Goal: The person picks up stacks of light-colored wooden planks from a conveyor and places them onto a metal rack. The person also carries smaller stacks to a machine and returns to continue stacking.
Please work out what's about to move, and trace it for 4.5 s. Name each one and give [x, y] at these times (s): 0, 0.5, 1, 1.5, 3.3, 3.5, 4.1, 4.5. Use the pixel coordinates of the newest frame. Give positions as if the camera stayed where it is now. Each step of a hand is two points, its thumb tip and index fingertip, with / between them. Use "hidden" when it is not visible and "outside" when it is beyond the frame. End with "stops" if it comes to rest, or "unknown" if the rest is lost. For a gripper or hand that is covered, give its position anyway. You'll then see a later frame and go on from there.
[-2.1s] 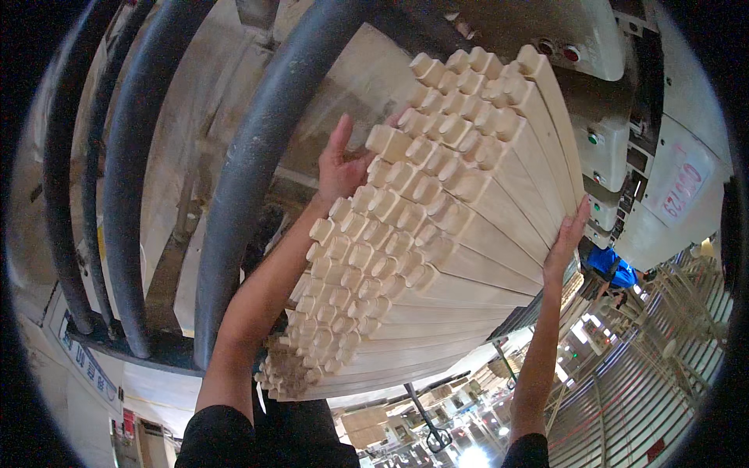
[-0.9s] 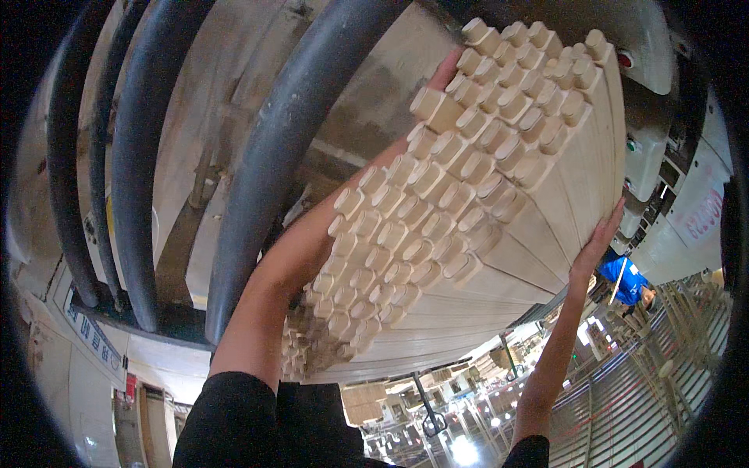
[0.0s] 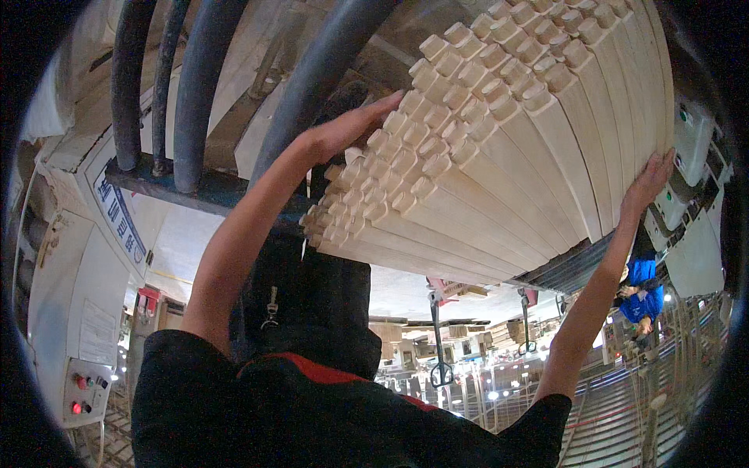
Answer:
left hand: [398, 98]/[408, 114] [376, 196]/[342, 151] [378, 194]/[349, 152] [339, 165]/[352, 157] [338, 144]/[360, 170] [341, 148]/[358, 171] [367, 158]/[371, 157] [344, 170]/[346, 162]
right hand: [655, 154]/[672, 150] [649, 156]/[660, 144] [655, 162]/[668, 153] [648, 155]/[658, 144] unknown

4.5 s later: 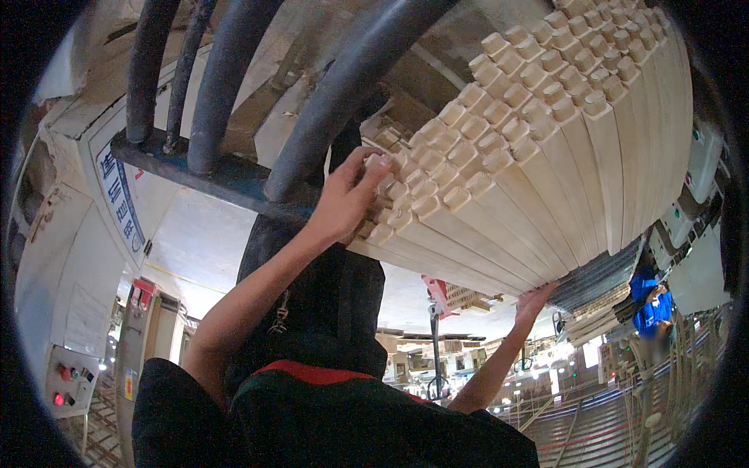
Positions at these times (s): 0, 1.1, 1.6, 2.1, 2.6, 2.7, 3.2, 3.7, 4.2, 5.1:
left hand: [386, 163]/[383, 157] [401, 171]/[392, 155] [395, 151]/[397, 148] [395, 153]/[395, 155] [388, 154]/[392, 158] [386, 154]/[391, 158] [377, 168]/[381, 174] [386, 187]/[378, 185] [378, 197]/[372, 172] [316, 185]/[325, 161]
right hand: [559, 285]/[548, 273] [554, 284]/[542, 266] [552, 283]/[540, 267] [553, 281]/[538, 263] [546, 284]/[532, 265] [546, 283]/[533, 262] [547, 288]/[532, 266] [544, 288]/[536, 267] [531, 289]/[517, 268] [504, 279]/[494, 265]

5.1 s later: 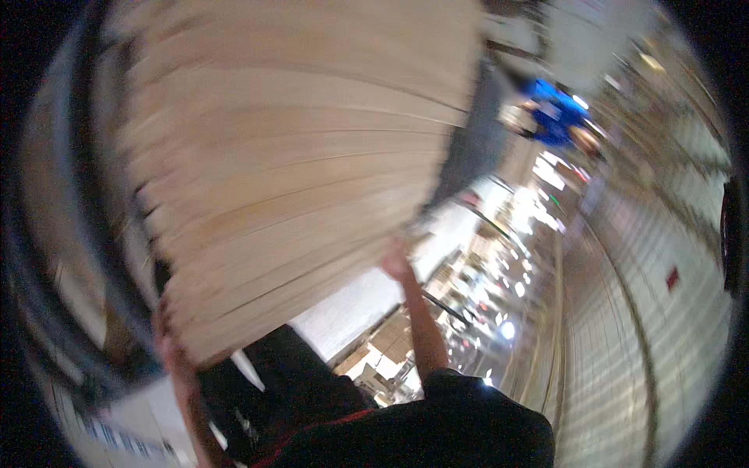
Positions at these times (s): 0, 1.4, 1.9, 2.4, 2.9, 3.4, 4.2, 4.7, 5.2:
small bundle of light wooden planks: hidden [502, 144] [502, 144] [502, 144] [502, 144] [502, 144] [491, 146] [474, 173] [466, 174]
left hand: [173, 323]/[169, 293] [161, 326]/[154, 292] [170, 319]/[163, 291] [137, 282]/[138, 257] [144, 293]/[141, 270] [378, 260]/[321, 173] [388, 191]/[398, 132] [392, 180]/[411, 131] [392, 182]/[410, 130]
right hand: [394, 231]/[380, 225] [371, 242]/[364, 233] [378, 236]/[374, 227] [431, 210]/[400, 199] [409, 206]/[389, 199] [448, 189]/[426, 185] [450, 128]/[458, 155] [407, 175]/[430, 189] [408, 170]/[436, 182]

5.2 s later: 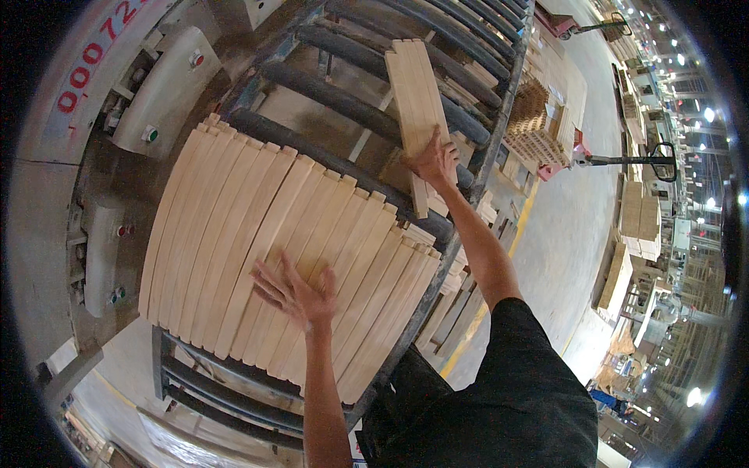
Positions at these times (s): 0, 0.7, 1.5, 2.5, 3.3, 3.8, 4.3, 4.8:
small bundle of light wooden planks: [418, 115] [468, 221] outside [541, 449] outside outside outside outside
left hand: [327, 266]/[279, 249] [322, 266]/[278, 252] outside [531, 466]/[537, 445] outside outside outside outside
right hand: [404, 161]/[440, 127] [513, 269]/[470, 235] outside [535, 446]/[549, 431] outside outside outside outside

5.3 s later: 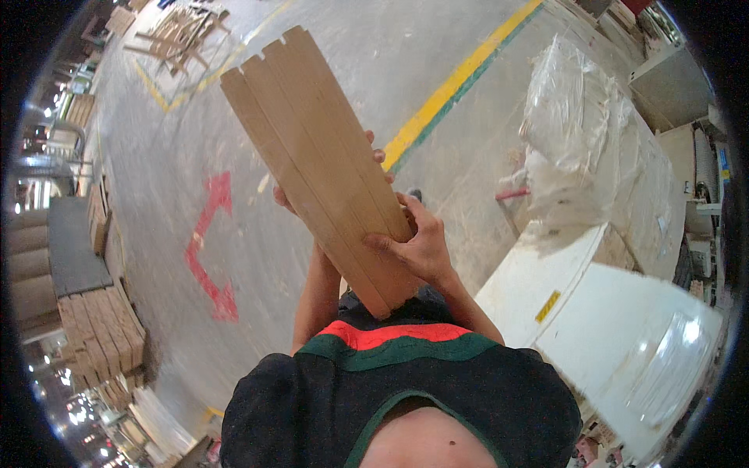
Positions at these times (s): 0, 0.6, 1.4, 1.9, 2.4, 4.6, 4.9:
small bundle of light wooden planks: [324, 170] outside outside [634, 25] [666, 62] [706, 176] [708, 179]
left hand: [274, 194]/[347, 127] outside outside [637, 14]/[647, 30] [671, 55]/[675, 70] [692, 144]/[688, 149] [689, 144]/[686, 148]
right hand: [375, 228]/[391, 195] outside outside [617, 32]/[611, 27] [652, 61]/[645, 58] [699, 170]/[694, 161] [705, 175]/[699, 170]

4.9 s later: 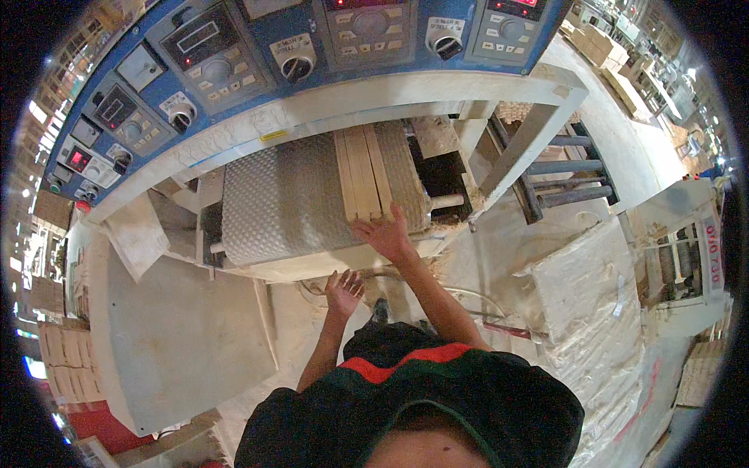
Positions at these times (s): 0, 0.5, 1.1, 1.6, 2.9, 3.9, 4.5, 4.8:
small bundle of light wooden planks: [363, 173] [362, 165] [357, 153] [357, 153] hidden hidden hidden hidden
left hand: [334, 272]/[348, 271] [348, 230]/[351, 224] [347, 313]/[343, 314] [395, 295]/[391, 293] [569, 463]/[580, 450] [623, 422]/[625, 415] [675, 368]/[675, 363] [681, 332]/[680, 327]
right hand: [395, 202]/[368, 213] [384, 206]/[392, 195] [436, 333]/[439, 339] [447, 391]/[443, 390] outside [597, 455]/[595, 455] [633, 410]/[631, 413] [665, 357]/[663, 358]

